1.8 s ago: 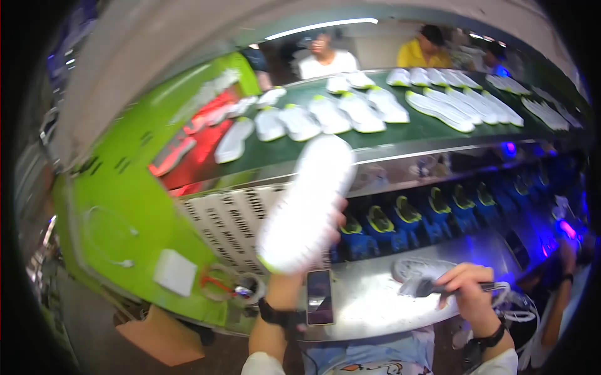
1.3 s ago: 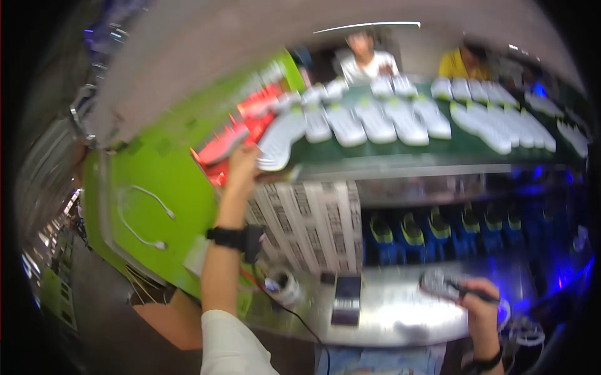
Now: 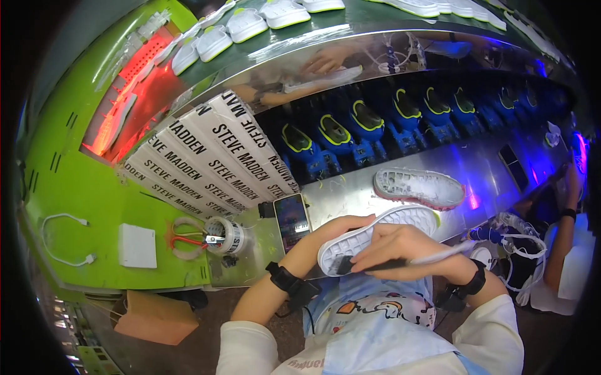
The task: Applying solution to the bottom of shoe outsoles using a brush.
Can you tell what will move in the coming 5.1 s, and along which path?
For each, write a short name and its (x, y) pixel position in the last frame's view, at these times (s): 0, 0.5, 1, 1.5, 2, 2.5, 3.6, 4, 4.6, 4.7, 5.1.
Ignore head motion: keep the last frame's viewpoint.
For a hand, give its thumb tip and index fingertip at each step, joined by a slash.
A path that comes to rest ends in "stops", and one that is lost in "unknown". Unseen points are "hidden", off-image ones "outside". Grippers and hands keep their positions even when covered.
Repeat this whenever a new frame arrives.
black-handled brush with feed tube: (377, 264) (377, 212) (379, 260) (408, 266) (462, 221) (455, 198) (413, 206) (401, 206) (404, 270) (414, 268) (443, 280)
white outsole with lime toe: (376, 239) (352, 222) (344, 208) (390, 231) (186, 110) (118, 108) stops
white outsole with lime toe: (185, 56) (185, 56) (185, 56) (185, 56) (185, 56) (185, 56) (386, 224) (368, 222) (374, 206) (397, 227) (389, 267)
left hand: (365, 217)/(377, 229) (331, 226)/(365, 211) (324, 205)/(362, 195) (379, 215)/(396, 224) (210, 122)/(242, 97) (179, 67)/(177, 73) (295, 239)/(294, 227) (345, 232)/(367, 220) (344, 211)/(378, 206) (375, 216)/(400, 220) (391, 244)/(399, 253)
right hand: (377, 277)/(362, 274) (376, 223)/(369, 208) (366, 269)/(357, 264) (398, 278)/(391, 274) (471, 230)/(455, 218) (454, 218)/(453, 196) (419, 212)/(411, 198) (404, 218)/(402, 201) (393, 281)/(379, 273) (408, 288)/(393, 283) (433, 289)/(421, 290)

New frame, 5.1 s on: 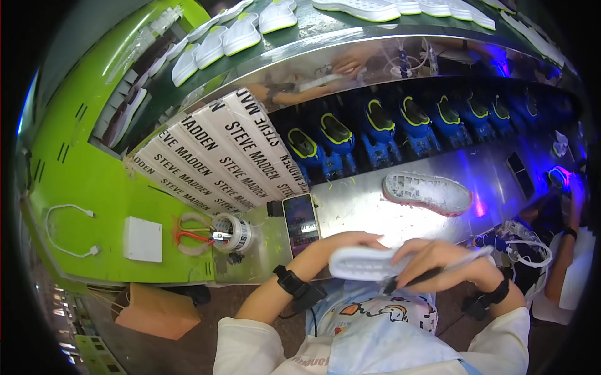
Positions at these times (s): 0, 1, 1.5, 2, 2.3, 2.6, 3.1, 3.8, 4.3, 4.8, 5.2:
black-handled brush with feed tube: (421, 277) (390, 258) (420, 268) (471, 213) (487, 219) (402, 258) (404, 268) (458, 247) (414, 226) (443, 263) (463, 256)
white outsole with lime toe: (376, 263) (357, 209) (401, 240) (130, 104) stops
white outsole with lime toe: (185, 65) (185, 65) (185, 65) (185, 65) (185, 65) (247, 187) (375, 192) (394, 235) (366, 201) (405, 202) (417, 228)
left hand: (378, 242)/(386, 251) (338, 203)/(377, 193) (395, 227)/(409, 238) (167, 94)/(188, 84) (150, 91)/(153, 90) (215, 183)/(231, 164) (343, 206)/(378, 201) (387, 207)/(405, 223) (350, 200)/(382, 183) (391, 190)/(420, 198) (429, 216)/(432, 214)
right hand: (411, 285)/(398, 285) (378, 265)/(369, 266) (412, 278)/(403, 275) (489, 218)/(470, 203) (479, 236)/(486, 205) (402, 268)/(383, 250) (399, 262)/(389, 249) (448, 268)/(437, 261) (400, 255)/(391, 243) (427, 276)/(416, 272) (457, 263)/(448, 260)

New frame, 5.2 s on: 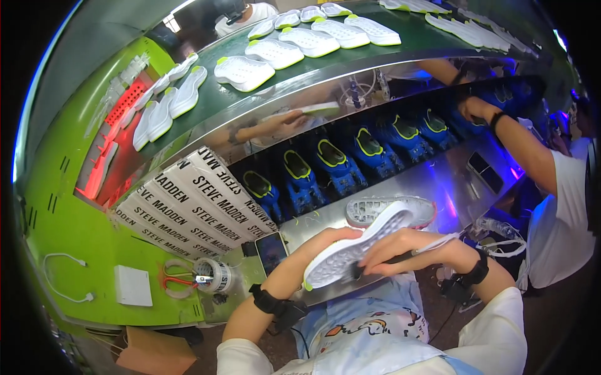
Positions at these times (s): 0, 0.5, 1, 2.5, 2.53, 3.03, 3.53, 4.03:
black-handled brush with feed tube: (391, 261) (341, 294) (394, 217) (372, 281) (375, 282) (403, 248) (368, 256) (398, 273)
white outsole with lime toe: (357, 246) (307, 201) (112, 159) stops
white outsole with lime toe: (144, 126) (144, 126) (144, 126) (345, 229) (353, 231) (362, 252) (336, 234) (367, 228)
left hand: (355, 234)/(363, 232) (269, 214)/(313, 179) (129, 140)/(126, 143) (313, 234)/(342, 226) (322, 233)/(349, 228) (330, 238)/(360, 238) (316, 237)/(344, 218) (343, 223)/(373, 225)
right hand: (385, 267)/(378, 266) (372, 273)/(358, 283) (415, 203)/(400, 211) (363, 281)/(350, 274) (368, 286)/(353, 280) (400, 268)/(388, 261) (355, 280)/(347, 274) (382, 280)/(375, 283)

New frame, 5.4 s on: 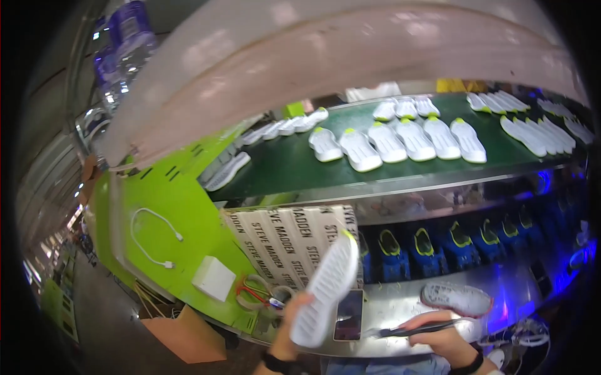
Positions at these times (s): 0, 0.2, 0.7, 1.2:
black-handled brush with feed tube: (411, 330) (405, 308) (410, 338) (453, 313)
white outsole with lime toe: (326, 289) (383, 313) (408, 297) (419, 305)
left hand: (310, 291)/(329, 283) (357, 317)/(378, 315) (385, 293)/(405, 295) (399, 290)/(418, 296)
right hand: (414, 335)/(411, 323) (398, 325)/(394, 315) (406, 343)/(395, 337) (444, 327)/(438, 318)

